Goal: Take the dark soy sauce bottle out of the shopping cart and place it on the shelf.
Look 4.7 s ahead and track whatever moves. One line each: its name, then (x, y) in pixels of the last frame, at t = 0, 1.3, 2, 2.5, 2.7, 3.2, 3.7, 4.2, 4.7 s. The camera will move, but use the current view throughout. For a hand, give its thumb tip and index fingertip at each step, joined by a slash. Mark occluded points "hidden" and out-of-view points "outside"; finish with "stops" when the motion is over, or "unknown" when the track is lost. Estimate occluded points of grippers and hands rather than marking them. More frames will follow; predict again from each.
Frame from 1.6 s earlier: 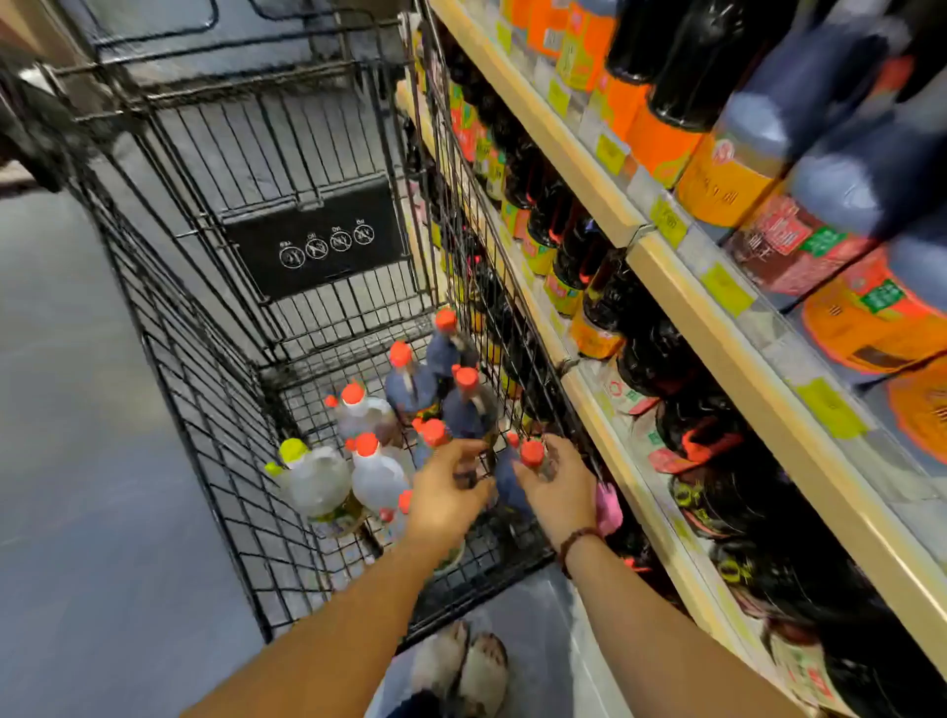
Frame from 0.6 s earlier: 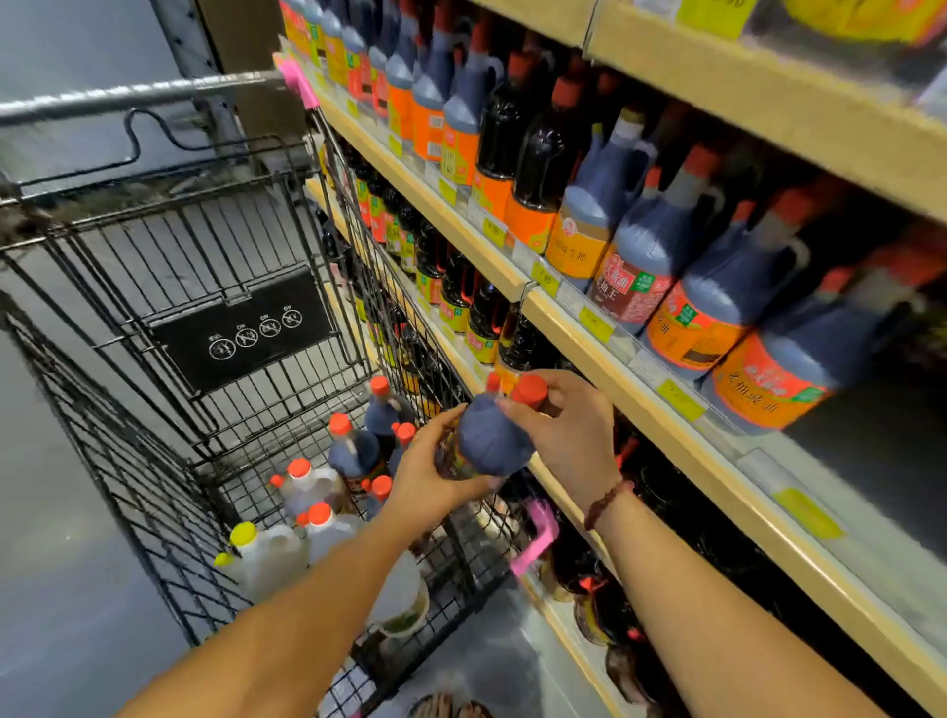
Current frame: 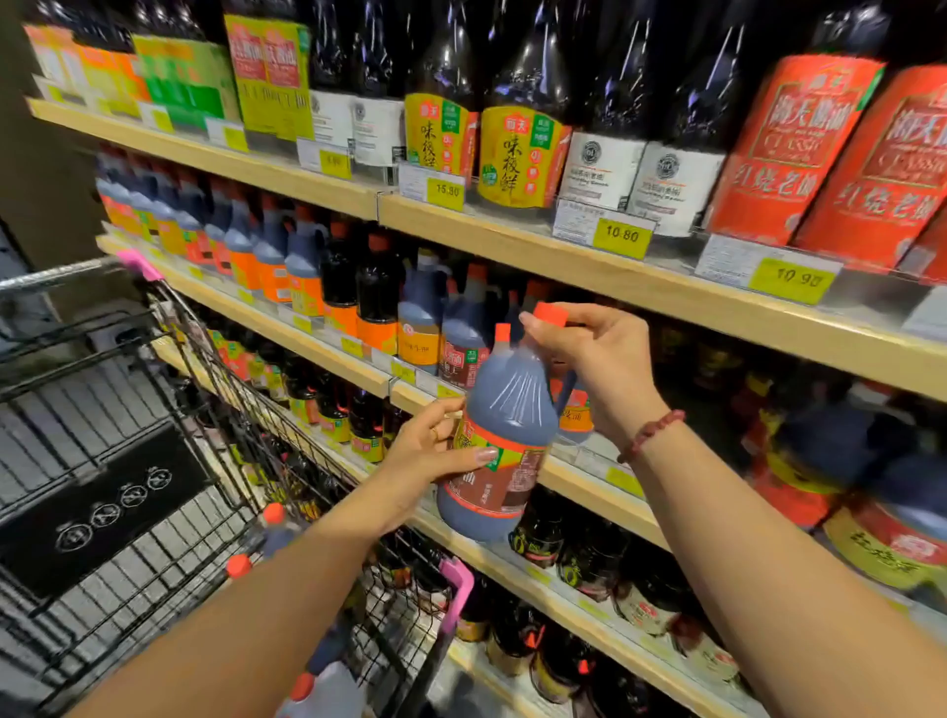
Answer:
dark soy sauce bottle with red cap: (503, 434) (683, 406) (666, 420) (670, 408) (671, 397) (680, 367) (679, 364) (670, 371) (670, 371)
left hand: (493, 459)/(483, 410) (691, 414)/(662, 375) (662, 430)/(637, 409) (673, 391)/(667, 390) (663, 386)/(645, 379) (669, 362)/(649, 358) (667, 356)/(659, 361) (671, 407)/(660, 403) (478, 455)/(473, 446)
right hand: (521, 319)/(530, 319) (694, 390)/(702, 383) (681, 418)/(701, 402) (681, 404)/(702, 389) (684, 391)/(705, 381) (684, 361)/(706, 356) (682, 355)/(708, 353) (685, 406)/(698, 404) (530, 411)/(535, 408)

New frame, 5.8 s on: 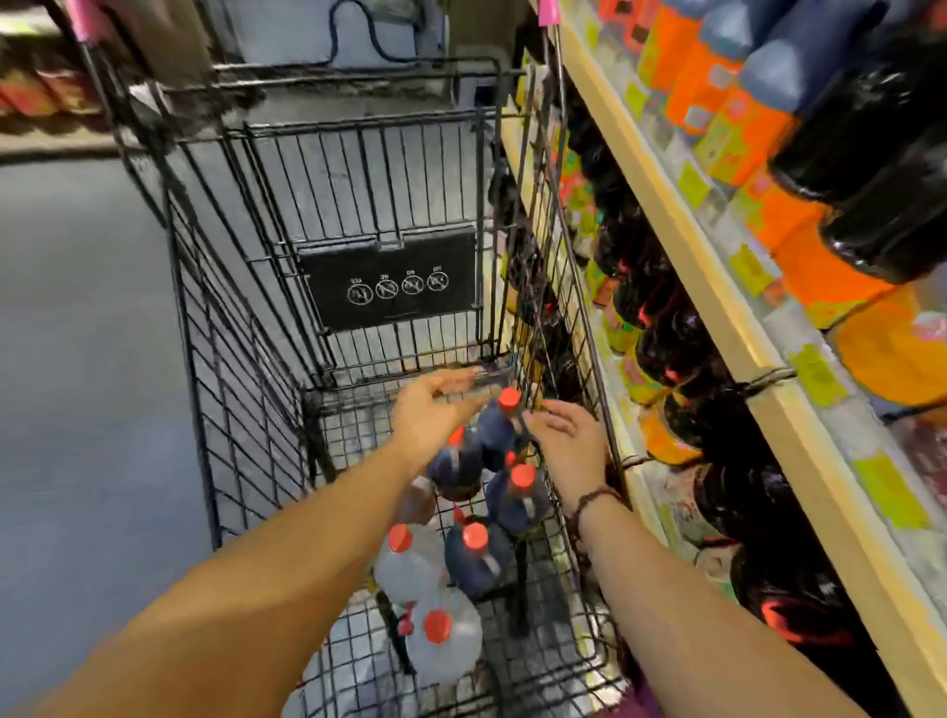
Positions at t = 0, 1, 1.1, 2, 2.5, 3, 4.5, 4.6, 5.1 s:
dark soy sauce bottle with red cap: (502, 426) (505, 420) (509, 412) (840, 411) outside outside outside outside outside
left hand: (488, 397)/(477, 380) (472, 413)/(466, 397) (470, 411)/(464, 393) (865, 509)/(823, 329) outside unknown
right hand: (525, 425)/(538, 408) (520, 413)/(520, 432) (523, 404)/(525, 423) outside outside outside outside outside outside

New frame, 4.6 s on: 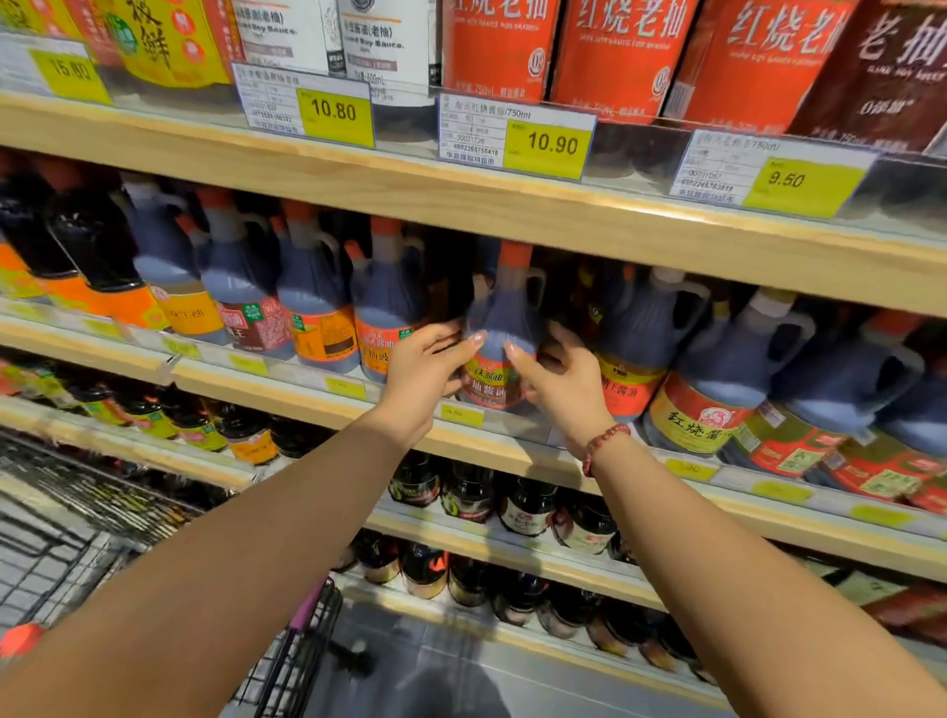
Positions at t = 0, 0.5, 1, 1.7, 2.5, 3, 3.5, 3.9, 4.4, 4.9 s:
dark soy sauce bottle with red cap: (500, 338) (499, 328) (495, 308) (493, 305) stops
dark soy sauce bottle with red cap: (157, 604) (157, 604) (157, 604) (157, 604) (157, 604) (157, 604) (157, 604) (155, 604) (157, 605) (25, 562)
left hand: (481, 337)/(474, 326) (480, 317)/(468, 317) (481, 296)/(461, 291) (479, 313)/(462, 299) (266, 426)/(247, 403) outside (35, 626)/(12, 617) (94, 614)/(75, 607) (96, 630)/(82, 622) (10, 605)/outside
right hand: (506, 347)/(526, 325) (507, 328)/(523, 312) (504, 302)/(516, 290) (504, 298)/(520, 292) (299, 407)/(319, 378) (31, 519)/(61, 480) (89, 588)/(107, 555) (131, 618)/(137, 588) (127, 606)/(133, 586) outside

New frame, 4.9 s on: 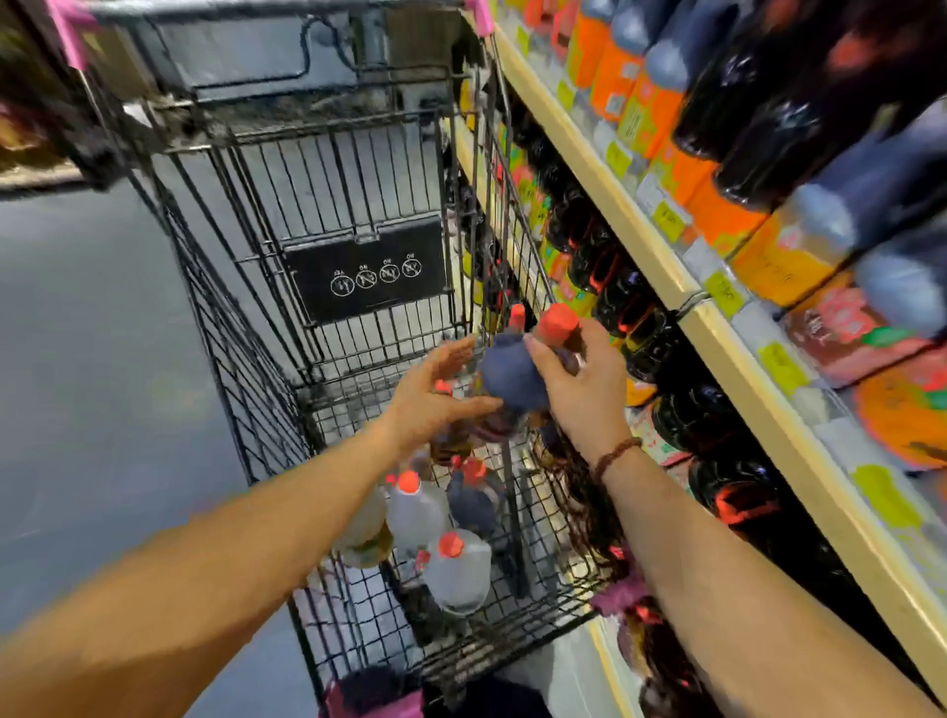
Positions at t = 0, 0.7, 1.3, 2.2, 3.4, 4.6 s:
dark soy sauce bottle with red cap: (516, 379) (761, 401) outside outside outside outside
left hand: (501, 409)/(477, 347) (766, 439)/(754, 344) outside outside outside outside
right hand: (528, 340)/(541, 335) outside/(941, 299) outside outside outside outside

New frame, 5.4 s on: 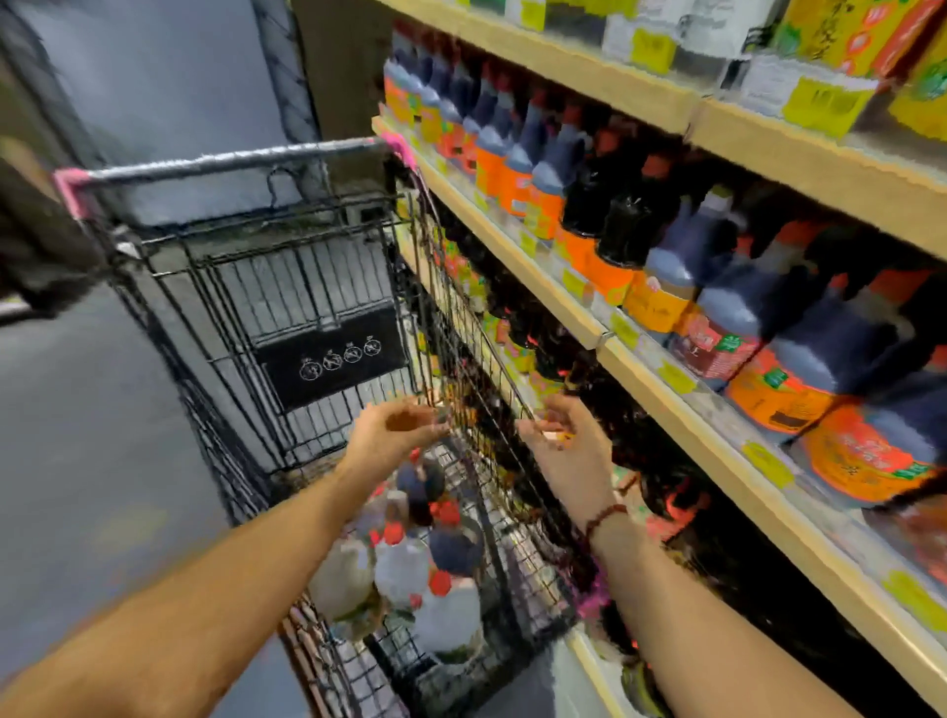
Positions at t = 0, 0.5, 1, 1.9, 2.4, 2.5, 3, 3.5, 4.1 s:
dark soy sauce bottle with red cap: (454, 542) (454, 542) (453, 541) (499, 431) (673, 386) (724, 411) outside outside outside
left hand: (438, 435)/(432, 424) (447, 509)/(437, 488) (456, 517)/(453, 494) (500, 476)/(476, 413) (664, 452)/(654, 361) (716, 471)/(699, 377) outside outside outside
right hand: (518, 422)/(537, 401) (465, 519)/(475, 491) (462, 548)/(470, 541) (531, 396)/(533, 410) (772, 288)/(767, 310) (840, 308)/(832, 335) outside outside outside

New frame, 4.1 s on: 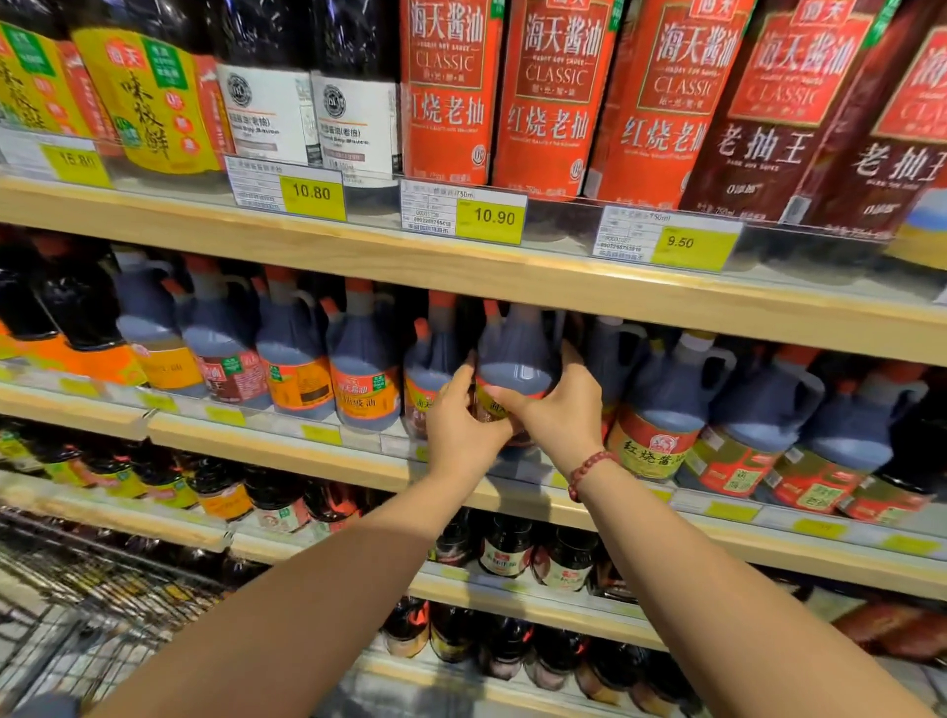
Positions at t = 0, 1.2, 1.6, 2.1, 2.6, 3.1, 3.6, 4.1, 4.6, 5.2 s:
dark soy sauce bottle with red cap: (515, 378) (513, 388) (514, 386) (515, 372) (521, 351) (523, 349) (521, 361) (521, 361) hidden hidden
left hand: (520, 411)/(474, 361) (491, 419)/(474, 369) (487, 423)/(489, 371) (485, 418)/(485, 373) (500, 411)/(500, 359) (507, 406)/(507, 347) (487, 424)/(478, 389) (258, 490)/(244, 467) outside outside
right hand: (484, 381)/(543, 362) (513, 403)/(558, 352) (526, 429)/(530, 377) (528, 414)/(529, 364) (529, 405)/(537, 344) (527, 392)/(535, 335) (505, 415)/(512, 374) (265, 479)/(273, 439) outside/(9, 558) outside

